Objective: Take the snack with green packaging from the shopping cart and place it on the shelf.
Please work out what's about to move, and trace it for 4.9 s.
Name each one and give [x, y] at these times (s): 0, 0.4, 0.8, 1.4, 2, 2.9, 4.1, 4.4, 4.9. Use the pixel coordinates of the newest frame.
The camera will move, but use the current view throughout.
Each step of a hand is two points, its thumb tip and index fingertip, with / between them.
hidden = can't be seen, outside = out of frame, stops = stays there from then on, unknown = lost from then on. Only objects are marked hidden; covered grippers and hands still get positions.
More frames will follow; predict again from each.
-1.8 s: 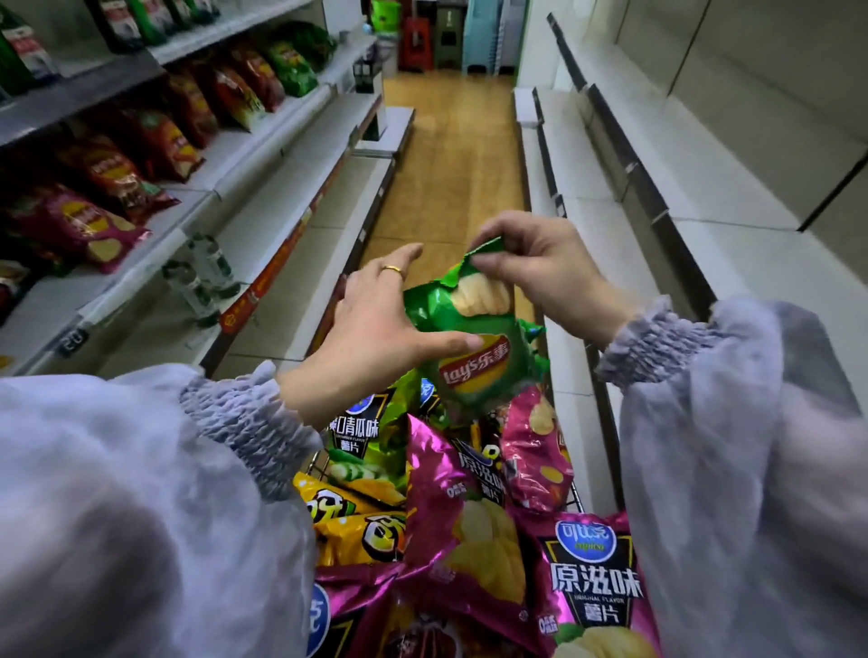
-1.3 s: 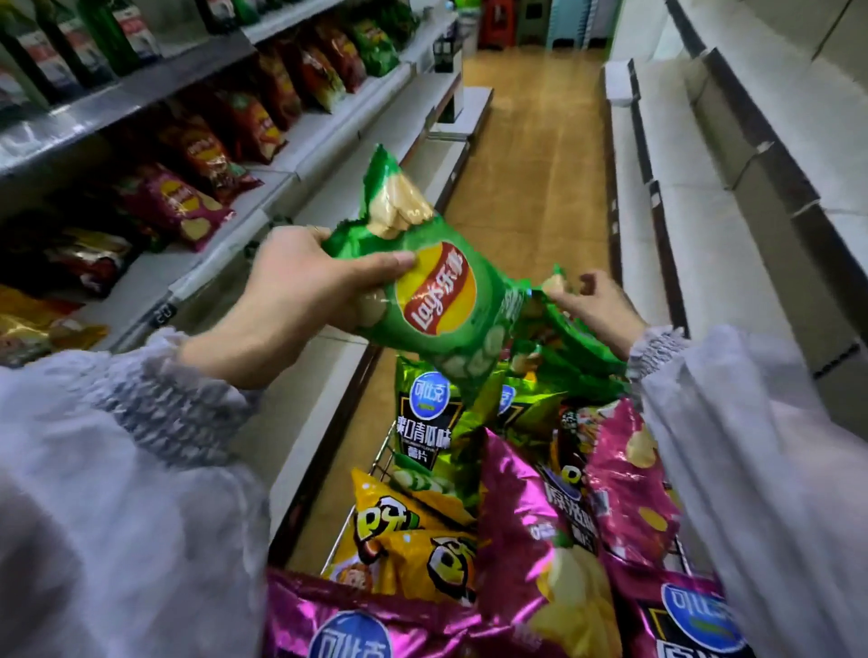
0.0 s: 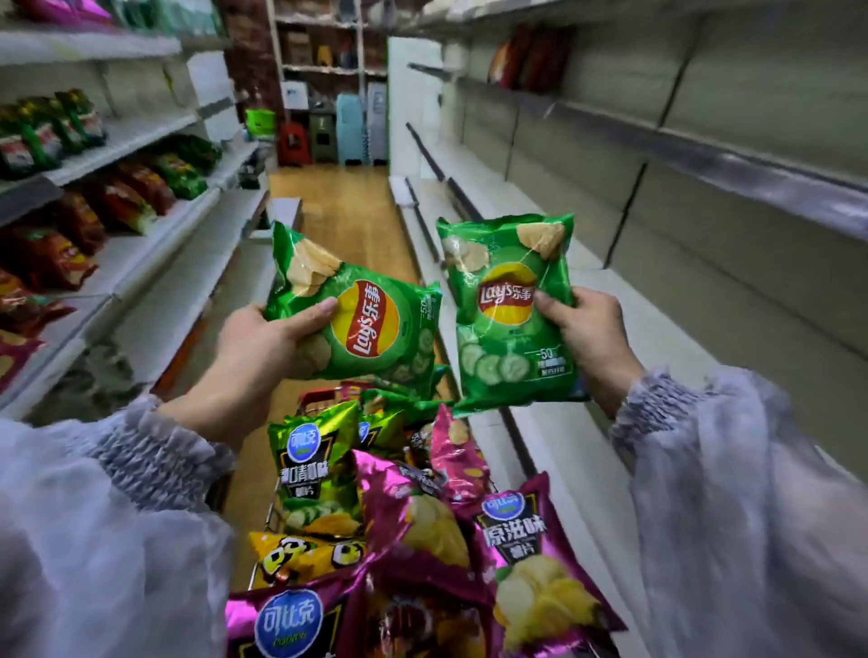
green Lay's cucumber chip bag: [359, 320] [511, 347] outside hidden hidden hidden hidden hidden hidden
green Lay's cucumber chip bag: [510, 312] [658, 317] outside hidden hidden hidden hidden hidden hidden
left hand: [341, 302]/[332, 303] [527, 322]/[502, 338] outside unknown
right hand: [534, 298]/[534, 304] [715, 297]/[710, 307] outside unknown

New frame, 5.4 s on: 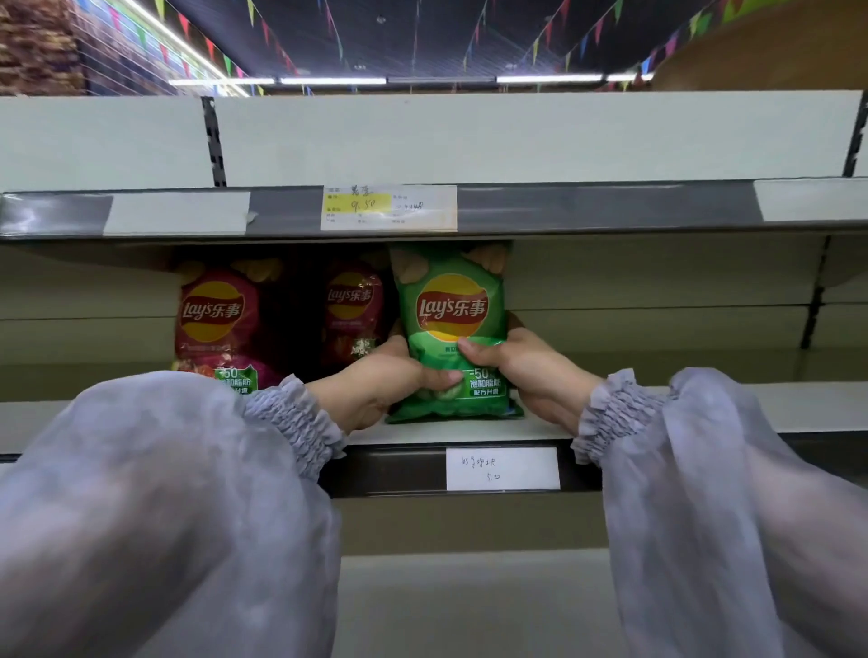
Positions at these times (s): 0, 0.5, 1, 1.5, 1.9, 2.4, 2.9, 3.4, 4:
green Lay's cucumber chip bag: [452, 332] [456, 335] [469, 338] [469, 338] hidden hidden hidden hidden hidden
left hand: [463, 385]/[444, 358] [470, 375]/[434, 345] [390, 350]/[359, 335] outside unknown
right hand: [447, 346]/[458, 345] [472, 344]/[490, 331] [408, 386]/[414, 346] outside unknown

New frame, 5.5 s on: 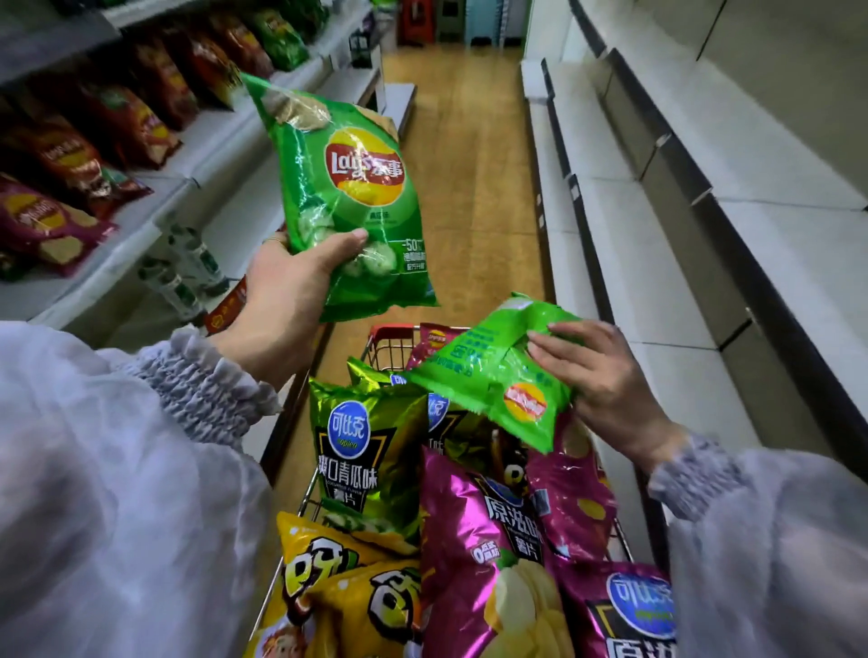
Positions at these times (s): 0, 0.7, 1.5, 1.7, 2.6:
green Lay's cucumber chip bag: [353, 197] [431, 229] hidden hidden hidden
green Lay's cucumber chip bag: [499, 369] [654, 474] hidden hidden hidden
left hand: [365, 233]/[347, 230] [424, 285]/[408, 274] unknown
right hand: [564, 364]/[523, 339] [689, 440]/[639, 402] unknown

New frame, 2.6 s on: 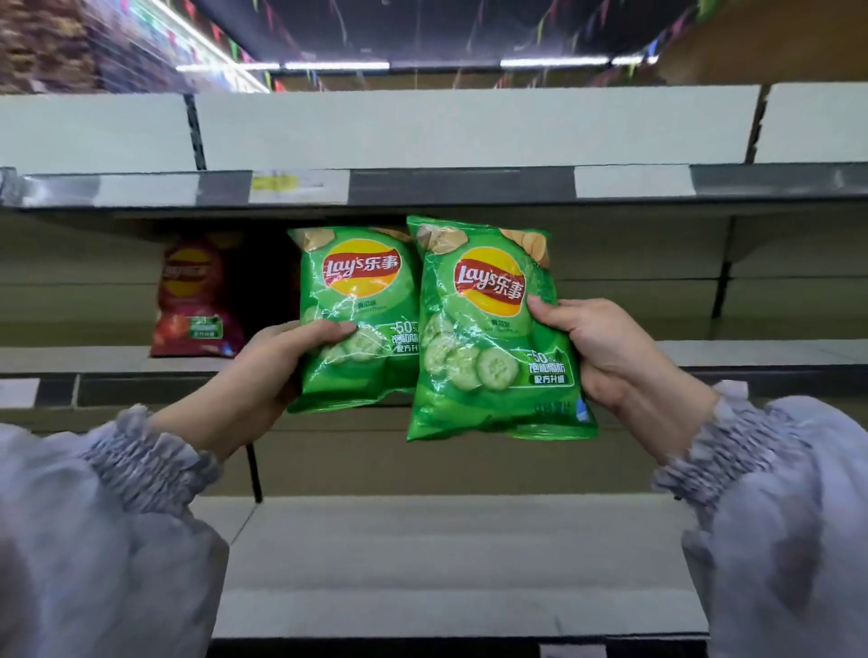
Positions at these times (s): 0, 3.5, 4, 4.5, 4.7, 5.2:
green Lay's cucumber chip bag: [358, 315] [435, 300] [524, 293] [479, 283] stops
green Lay's cucumber chip bag: [494, 330] [481, 239] [455, 261] hidden hidden hidden
left hand: [361, 339]/[363, 334] [416, 319]/[429, 326] [446, 273]/[425, 275] [401, 312]/[360, 236] stops
right hand: [517, 305]/[505, 315] [475, 247]/[464, 294] [516, 278]/[501, 289] [468, 291]/[468, 279] [469, 294]/[463, 282] [462, 292]/[468, 283]

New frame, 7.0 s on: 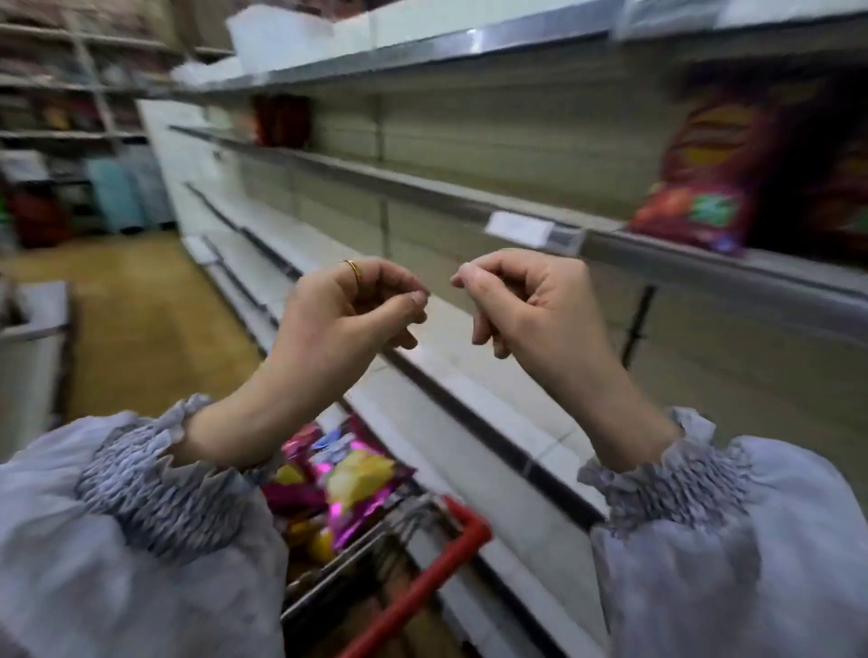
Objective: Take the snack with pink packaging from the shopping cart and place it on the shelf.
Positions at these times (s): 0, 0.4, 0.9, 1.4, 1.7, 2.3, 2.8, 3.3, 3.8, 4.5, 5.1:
shiny magenta Copico chip bag: [292, 482] [292, 482] [292, 482] [258, 492] [270, 486] [222, 439] [170, 404] [198, 379] [191, 340] [169, 351] [169, 360]
left hand: [418, 303]/[427, 306] [129, 411]/[132, 417] [141, 451]/[143, 450] [160, 459]/[163, 456] [169, 463]/[169, 460] [187, 400]/[198, 422] [147, 387]/[149, 385] [168, 344]/[177, 349] [175, 336]/[168, 330] [160, 340]/[148, 337] [163, 344]/[151, 342]
right hand: [465, 273]/[454, 302] [219, 371]/[209, 391] [224, 442]/[245, 424] [235, 476]/[257, 446] [260, 448]/[265, 439] [250, 407]/[241, 389] [184, 419]/[183, 398] [205, 372]/[209, 359] [244, 325]/[243, 327] [326, 444]/[364, 427] [326, 477]/[358, 459]

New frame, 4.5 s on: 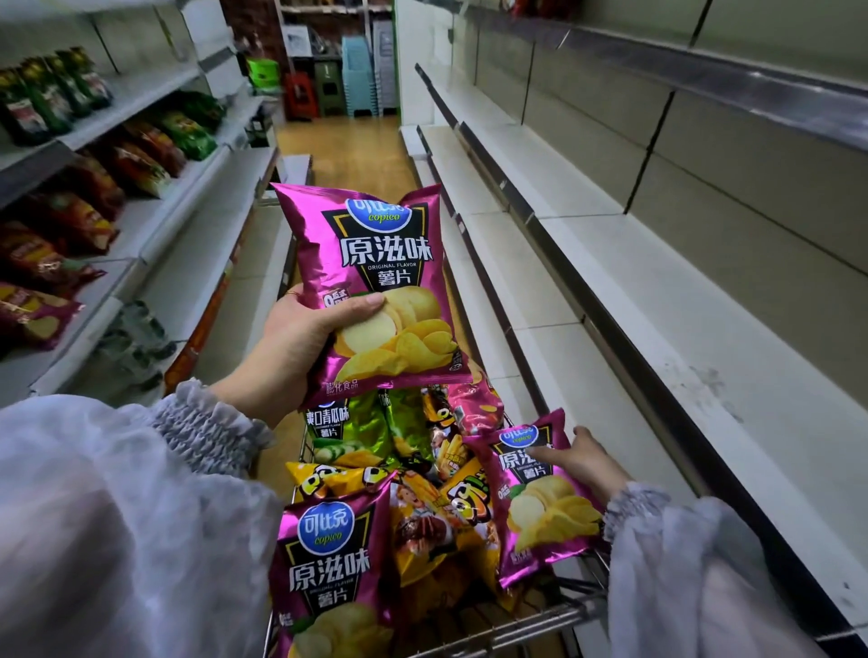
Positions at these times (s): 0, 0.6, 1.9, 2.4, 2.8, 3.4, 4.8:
shiny magenta Copico chip bag: [380, 292] [379, 298] [274, 336] [304, 358] [333, 378] [334, 448] hidden
pink Lay's tomato chip bag: [475, 403] [475, 403] [462, 380] [465, 328] [345, 315] [186, 431] hidden
left hand: [382, 307]/[367, 285] [383, 311]/[368, 291] [283, 346]/[265, 331] [326, 371]/[307, 351] [366, 365]/[350, 357] [366, 375]/[352, 342] unknown
right hand: [520, 456]/[565, 440] [510, 492]/[543, 469] [464, 423]/[493, 394] [463, 367]/[496, 334] [375, 391]/[438, 297] [369, 409]/[448, 303] unknown

